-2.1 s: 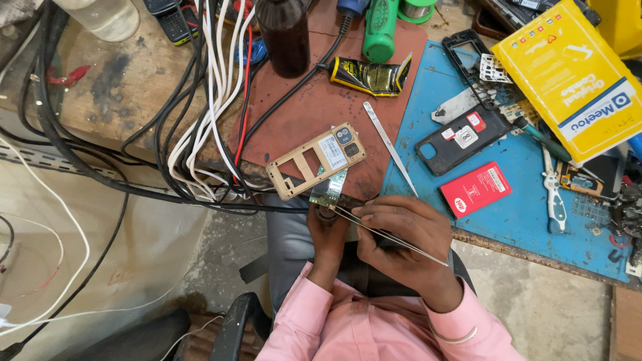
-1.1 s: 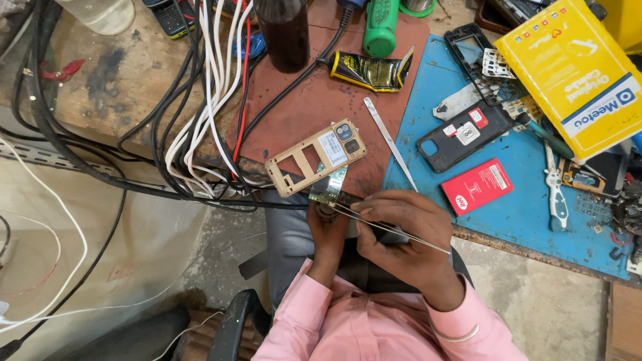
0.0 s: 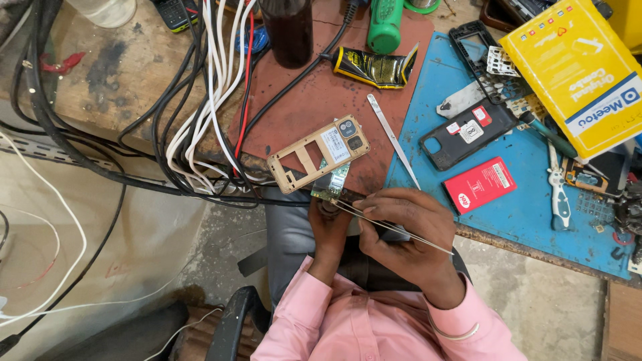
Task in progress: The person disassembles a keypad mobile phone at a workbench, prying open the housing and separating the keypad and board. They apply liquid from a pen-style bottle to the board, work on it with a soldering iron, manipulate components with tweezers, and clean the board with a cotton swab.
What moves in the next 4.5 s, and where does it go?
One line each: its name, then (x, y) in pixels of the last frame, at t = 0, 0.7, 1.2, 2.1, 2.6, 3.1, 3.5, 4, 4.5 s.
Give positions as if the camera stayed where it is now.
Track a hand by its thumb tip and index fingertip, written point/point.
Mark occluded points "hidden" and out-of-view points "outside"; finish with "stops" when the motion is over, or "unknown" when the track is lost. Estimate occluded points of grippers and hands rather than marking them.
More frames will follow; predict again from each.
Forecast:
metal tweezers: (393, 228) (394, 227) (393, 228) (391, 250) (385, 250) (385, 250) (385, 250) (441, 211) (457, 176)
hot air gun handpiece: (328, 208) (329, 207) (329, 207) (329, 208) (330, 209) (330, 208) (330, 207) (318, 216) (293, 222)
tiny metal connector: hidden hidden hidden hidden hidden hidden hidden (362, 190) (381, 182)
left hand: (353, 201)/(336, 184) (353, 200)/(336, 183) (354, 201)/(336, 183) (353, 201)/(335, 180) (354, 202)/(334, 180) (355, 203)/(336, 181) (356, 203)/(336, 181) (344, 209)/(330, 194) (321, 218)/(311, 204)
right hand: (363, 215)/(372, 208) (362, 215)/(373, 208) (363, 215)/(372, 210) (366, 223)/(373, 224) (364, 222)/(366, 225) (363, 221)/(366, 225) (365, 221)/(366, 225) (400, 200)/(414, 190) (436, 176)/(439, 170)

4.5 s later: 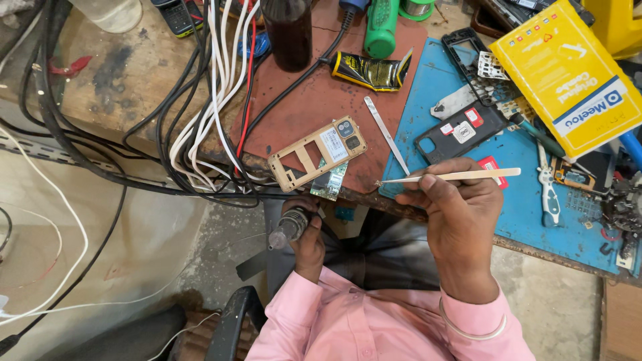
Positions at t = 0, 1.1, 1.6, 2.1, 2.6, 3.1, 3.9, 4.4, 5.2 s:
metal tweezers: (451, 176) (450, 181) (381, 236) (423, 219) (457, 212) (548, 217) (538, 229) (521, 238) (521, 248)
hot air gun handpiece: (292, 224) (292, 221) (295, 218) (297, 219) (289, 221) (157, 201) outside hidden hidden
tiny metal connector: (378, 183) (380, 189) (337, 295) (359, 284) (384, 257) (495, 187) (482, 189) (483, 200) (483, 210)
left hand: (319, 220)/(309, 206) (318, 220)/(309, 205) (321, 219)/(312, 205) (323, 219)/(314, 206) (313, 219)/(304, 207) (151, 224)/(162, 193) (4, 135)/outside unknown
right hand: (431, 177)/(433, 171) (432, 184)/(435, 177) (382, 245)/(375, 239) (411, 238)/(409, 224) (445, 228)/(445, 217) (539, 221)/(546, 220) (519, 227)/(531, 226) (516, 236)/(528, 238) (509, 243)/(529, 236)

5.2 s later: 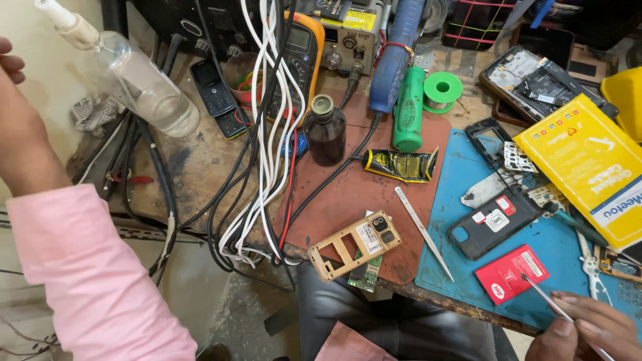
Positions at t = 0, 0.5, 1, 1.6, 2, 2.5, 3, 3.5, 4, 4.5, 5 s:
metal tweezers: (574, 323) (594, 347) (606, 344) outside outside outside (628, 350) (436, 209) (423, 207) stops
tiny metal connector: (524, 276) (510, 266) (521, 261) outside outside outside hidden hidden hidden hidden hidden
right hand: (559, 315)/(581, 310) (552, 303)/(577, 317) (565, 304)/(592, 315) outside outside outside (599, 318)/(615, 314) (426, 229)/(431, 206) (545, 230)/(560, 214) outside outside

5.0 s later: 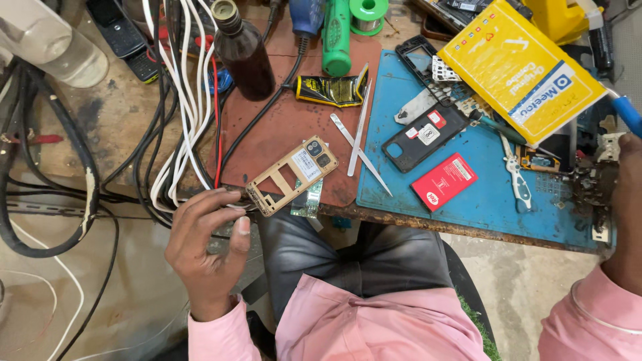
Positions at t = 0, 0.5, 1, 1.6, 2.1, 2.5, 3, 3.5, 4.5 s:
white toothbrush: (513, 164) (513, 164) (511, 165) (542, 173) (436, 236) (362, 236) (365, 234) (365, 233) (337, 224)
blue-handled tool: (628, 114) (592, 108) (600, 125) hidden hidden hidden hidden hidden hidden
left hand: (245, 215)/(237, 210) (243, 218)/(234, 213) (247, 219)/(236, 209) (317, 227)/(305, 199) (320, 222)/(307, 199) (313, 225)/(307, 214) (306, 212)/(304, 207) (309, 222)/(306, 197) (314, 214)/(312, 196)
right hand: (627, 136)/(621, 133) (588, 125)/(601, 112) (520, 165)/(540, 153) (577, 187)/(554, 171) (455, 257)/(450, 230) (378, 260)/(371, 233) (382, 252)/(377, 228) (379, 256)/(373, 231) (362, 244)/(346, 223)

